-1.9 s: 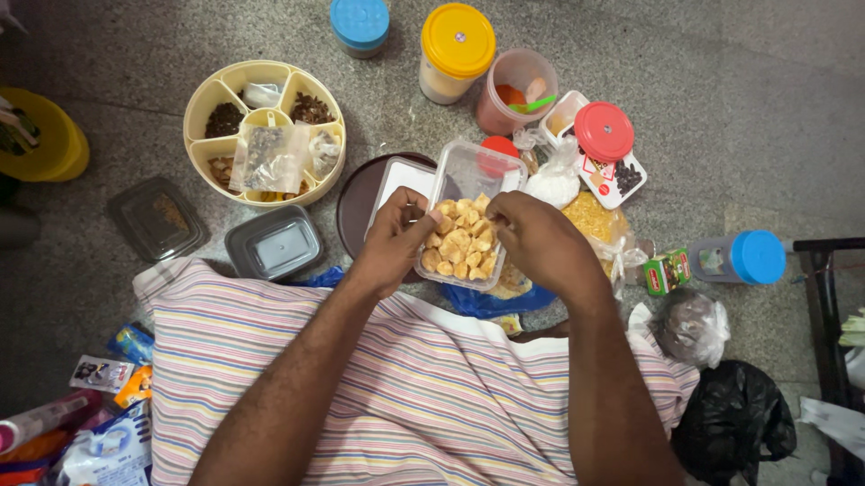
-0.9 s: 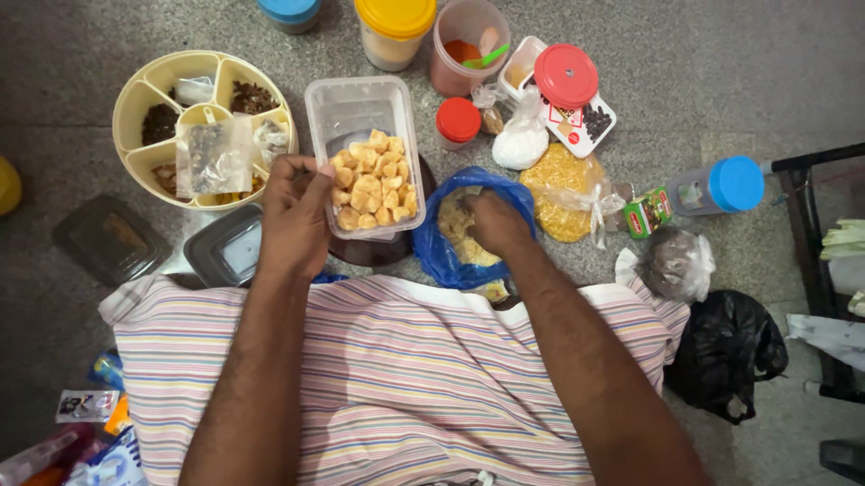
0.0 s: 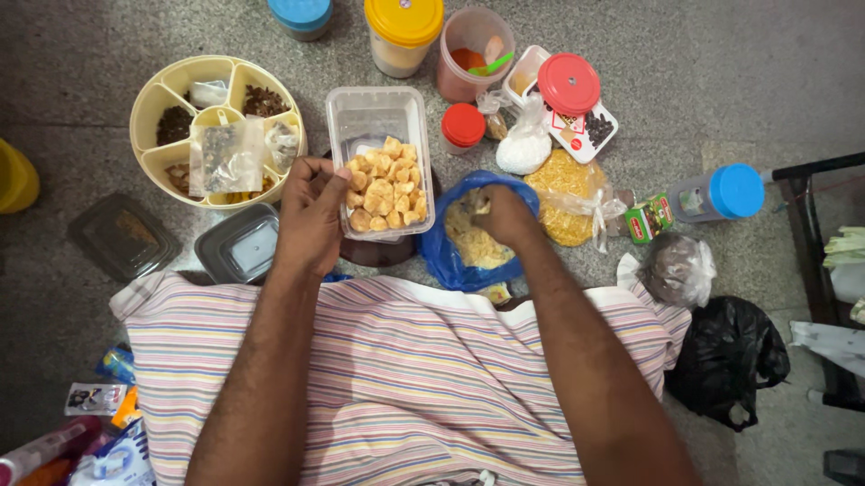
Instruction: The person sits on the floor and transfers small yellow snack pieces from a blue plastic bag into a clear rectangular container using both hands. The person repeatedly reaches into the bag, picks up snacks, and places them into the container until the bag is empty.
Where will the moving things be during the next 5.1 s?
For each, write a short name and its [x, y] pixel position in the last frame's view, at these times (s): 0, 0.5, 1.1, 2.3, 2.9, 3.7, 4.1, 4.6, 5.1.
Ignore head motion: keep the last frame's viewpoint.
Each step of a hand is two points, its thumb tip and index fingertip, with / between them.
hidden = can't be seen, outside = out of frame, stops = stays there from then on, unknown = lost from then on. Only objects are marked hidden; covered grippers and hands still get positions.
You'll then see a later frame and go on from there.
clear rectangular plastic container: [381, 162] [387, 179] [409, 233] [436, 283] [438, 280] [438, 280] [438, 278] [388, 234] [361, 218]
left hand: [344, 172]/[335, 169] [354, 189]/[344, 185] [365, 256]/[356, 249] [385, 318]/[375, 296] [393, 312]/[384, 293] [392, 303]/[385, 291] [391, 301]/[383, 286] [350, 268]/[336, 228] [334, 246]/[330, 217]
right hand: [472, 222]/[479, 202] [473, 199]/[470, 191] [499, 198]/[501, 197] [479, 359]/[471, 339] [463, 394]/[428, 377] [540, 346]/[500, 332] [502, 356]/[485, 333] [537, 201]/[531, 201] [491, 267]/[485, 229]

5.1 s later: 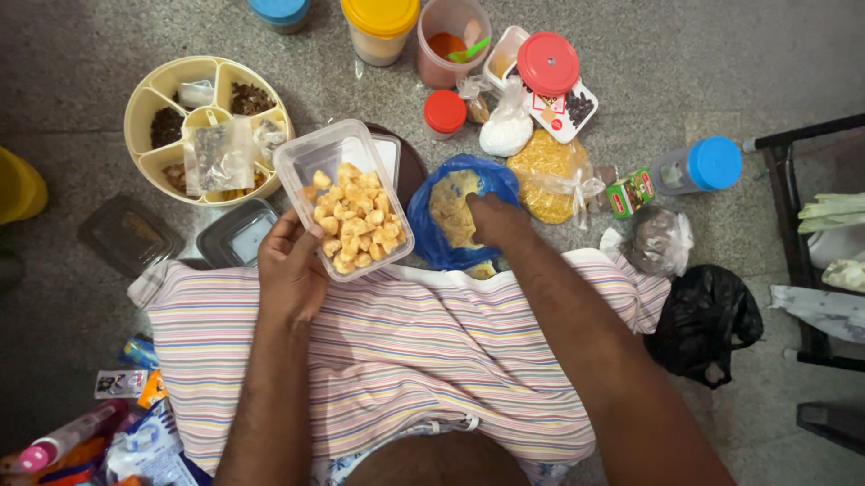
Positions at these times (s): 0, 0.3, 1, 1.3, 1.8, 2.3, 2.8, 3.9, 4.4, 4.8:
right hand: [478, 241]/[472, 204] [477, 222]/[464, 209] [463, 235]/[458, 208] [468, 229]/[460, 209] [444, 215]/[438, 211] [446, 216]/[449, 203] [472, 181]/[471, 171] [459, 227]/[448, 197] [484, 208]/[476, 192] [477, 233]/[469, 200]

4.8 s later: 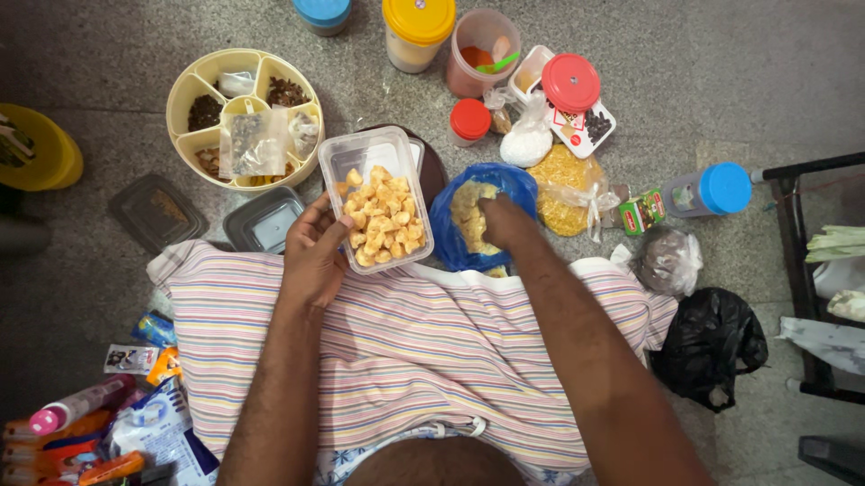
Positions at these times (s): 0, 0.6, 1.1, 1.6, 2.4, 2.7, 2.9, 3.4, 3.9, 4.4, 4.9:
clear rectangular plastic container: [376, 200] [378, 200] [377, 200] [378, 199] [381, 200] [382, 201] [383, 197] [394, 200] [389, 197] [378, 189] [377, 192]
right hand: [488, 237]/[481, 206] [481, 217]/[481, 205] [482, 214]/[484, 198] [475, 213]/[471, 203] [463, 215]/[468, 201] [487, 196]/[486, 193] [472, 199]/[466, 186] [396, 216]/[389, 203] [502, 166]/[489, 160] [463, 232]/[457, 223] [466, 234]/[459, 220]

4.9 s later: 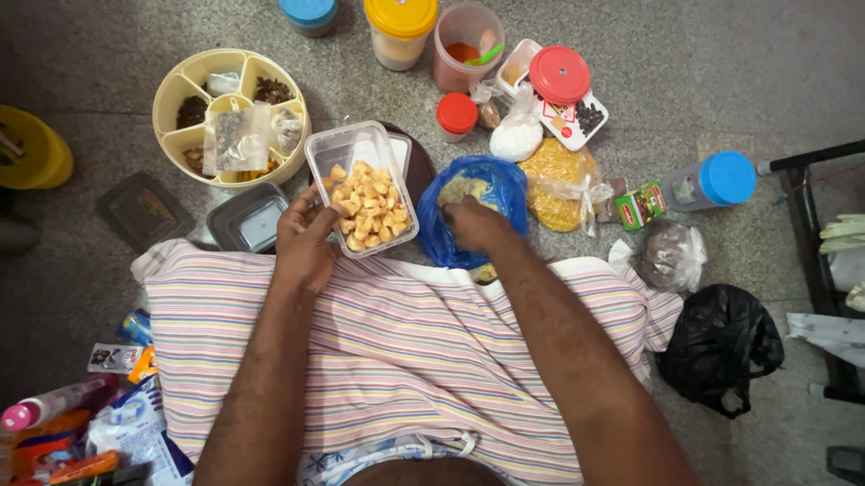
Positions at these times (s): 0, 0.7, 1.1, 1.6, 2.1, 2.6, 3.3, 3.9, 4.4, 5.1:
clear rectangular plastic container: [362, 189] [364, 189] [374, 190] [392, 200] [389, 201] [387, 201] [395, 209] [397, 214] stops
small yellow snack piece: hidden [459, 212] [470, 191] [430, 171] hidden hidden hidden hidden hidden hidden
left hand: [337, 205]/[331, 181] [340, 205]/[334, 181] [348, 209]/[342, 179] [361, 218]/[353, 181] [361, 217]/[354, 181] [356, 213]/[350, 183] [368, 225]/[365, 189] stops
right hand: [456, 233]/[449, 220] [461, 222]/[462, 211] [471, 200]/[477, 200] [432, 187]/[431, 170] [416, 221]/[411, 203] [431, 216]/[411, 202] [395, 194]/[394, 172] [376, 197]/[369, 187] [387, 197]/[384, 187] [399, 209]/[392, 196]

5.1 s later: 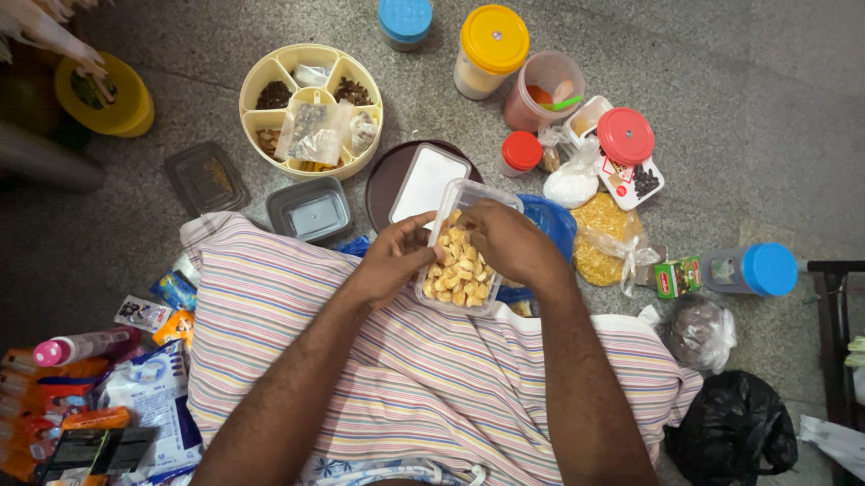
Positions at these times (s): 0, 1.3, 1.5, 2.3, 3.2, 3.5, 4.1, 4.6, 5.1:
clear rectangular plastic container: [468, 246] [469, 247] [469, 247] [468, 249] [469, 249] [469, 245] [438, 219] [439, 201] [444, 203]
blue plastic bag: [546, 235] [546, 235] [546, 235] [546, 235] [546, 235] [546, 235] [546, 235] [546, 235] [578, 275]
left hand: [440, 253]/[444, 217] [441, 255]/[445, 217] [443, 255]/[446, 217] [444, 256]/[448, 217] [444, 254]/[449, 217] [437, 251]/[440, 212] [411, 223]/[415, 203] [416, 202]/[420, 184] [474, 246]/[467, 229]
right hand: [473, 239]/[467, 225] [468, 242]/[460, 224] [464, 240]/[462, 216] [487, 225]/[483, 221] [501, 232]/[492, 224] [540, 219]/[539, 207] [580, 234]/[582, 219] [567, 236]/[564, 223] [577, 246]/[595, 232]

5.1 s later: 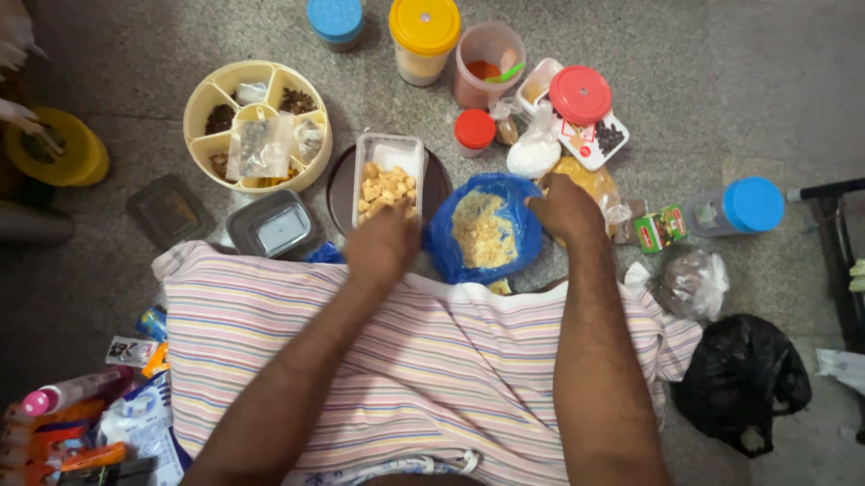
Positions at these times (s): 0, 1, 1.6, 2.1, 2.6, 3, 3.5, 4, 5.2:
blue plastic bag: [485, 229] [491, 227] [482, 227] [487, 238] [479, 235] [472, 235] [467, 230] [467, 230] [504, 214]
left hand: [417, 221]/[410, 205] [454, 266]/[455, 237] [457, 263]/[449, 219] [445, 264]/[442, 214] [448, 263]/[432, 203] [422, 225]/[408, 196] [341, 185]/[330, 181] [407, 214]/[402, 196] [466, 209]/[461, 181]
right hand: [526, 204]/[545, 187] [548, 200]/[557, 190] [503, 208]/[498, 199] [513, 228]/[507, 217] [502, 227]/[502, 217] [494, 199]/[492, 195] [395, 183]/[393, 173] [453, 169]/[453, 155] [528, 197]/[526, 184]

